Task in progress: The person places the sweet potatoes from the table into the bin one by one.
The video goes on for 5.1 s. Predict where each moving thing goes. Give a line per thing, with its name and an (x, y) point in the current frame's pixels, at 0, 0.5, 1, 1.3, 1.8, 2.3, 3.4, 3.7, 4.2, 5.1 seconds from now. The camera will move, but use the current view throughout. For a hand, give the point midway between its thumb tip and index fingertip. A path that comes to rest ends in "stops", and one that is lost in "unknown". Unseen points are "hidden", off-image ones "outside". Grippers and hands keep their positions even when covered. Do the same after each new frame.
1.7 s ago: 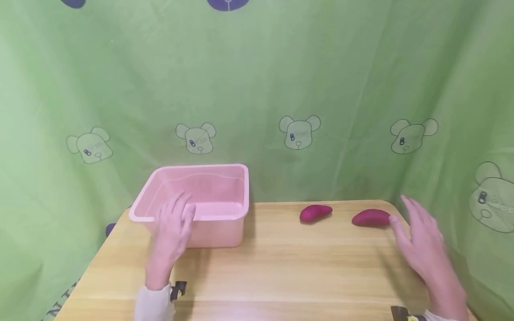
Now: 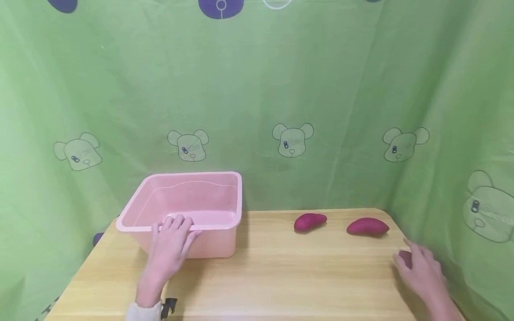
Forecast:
purple sweet potato: (406, 260) (406, 260) (404, 263) (405, 263) (405, 264) (406, 262) (411, 251) (411, 247) (411, 244) (410, 239)
right hand: (411, 241) (410, 252) (412, 255) (414, 255) (415, 255) (415, 253) (418, 241) (420, 236) (420, 232) (418, 228)

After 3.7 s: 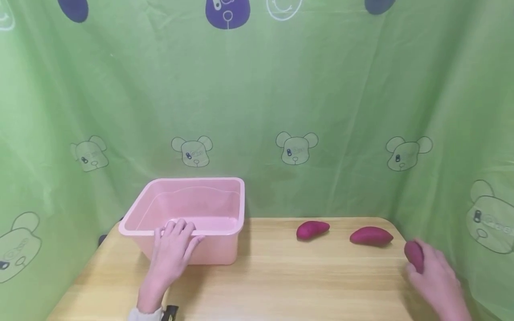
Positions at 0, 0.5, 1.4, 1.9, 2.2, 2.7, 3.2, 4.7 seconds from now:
purple sweet potato: (415, 256) (416, 253) (415, 249) (413, 246) (413, 245) (407, 245) (403, 242) (378, 239)
right hand: (424, 246) (424, 242) (422, 237) (421, 234) (420, 234) (413, 233) (408, 232) (383, 229)

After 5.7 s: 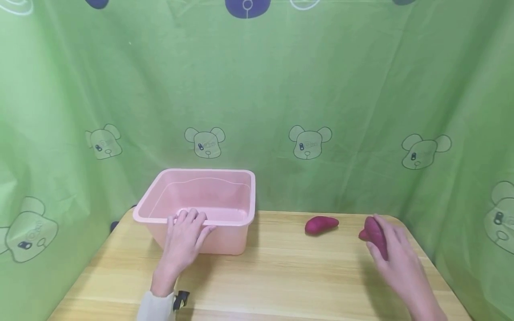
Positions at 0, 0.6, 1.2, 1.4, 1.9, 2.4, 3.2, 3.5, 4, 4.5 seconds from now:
purple sweet potato: (377, 237) (364, 236) (348, 237) (343, 235) (334, 233) (326, 231) (309, 224) (302, 221) (292, 215) (284, 209)
right hand: (383, 227) (370, 226) (355, 228) (351, 227) (343, 226) (335, 224) (319, 219) (312, 217) (301, 212) (294, 207)

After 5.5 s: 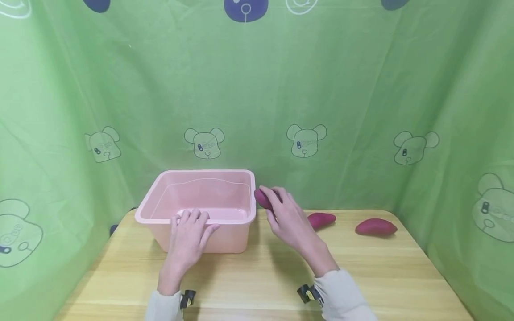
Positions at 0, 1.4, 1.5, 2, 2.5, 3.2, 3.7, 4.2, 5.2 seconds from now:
purple sweet potato: (265, 199) (240, 191) (238, 191) (232, 192) (225, 193) (220, 196) (233, 216) stops
right hand: (276, 197) (252, 192) (250, 191) (244, 191) (238, 191) (233, 197) (232, 200) (236, 199) (264, 189)

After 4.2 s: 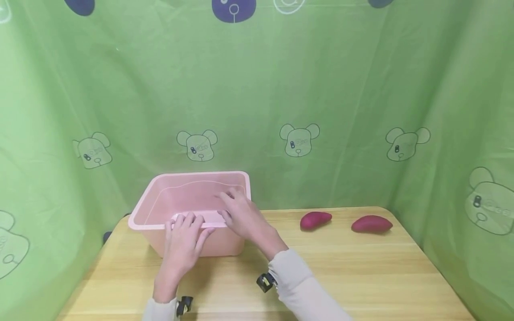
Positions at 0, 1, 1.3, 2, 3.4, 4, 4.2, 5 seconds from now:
magenta sweet potato: (315, 220) (315, 220) (315, 220) (315, 220) (315, 220) (315, 220) (315, 220) (305, 223)
right hand: (230, 201) (258, 190) (266, 190) (277, 192) (306, 200) (310, 209) (311, 213) (315, 219)

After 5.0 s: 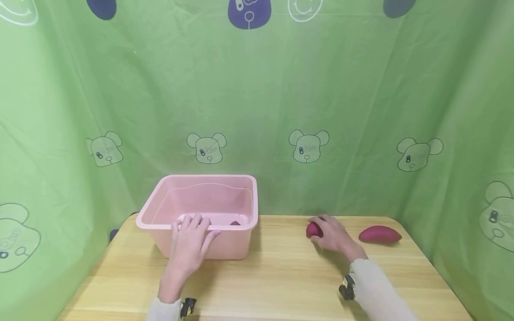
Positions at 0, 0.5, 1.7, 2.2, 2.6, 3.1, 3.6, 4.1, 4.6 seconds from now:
magenta sweet potato: (316, 229) (316, 230) (316, 230) (314, 229) (316, 225) (318, 217) (318, 212) (316, 210) (314, 209)
right hand: (321, 226) (325, 227) (325, 227) (323, 225) (323, 221) (325, 213) (324, 208) (323, 207) (322, 204)

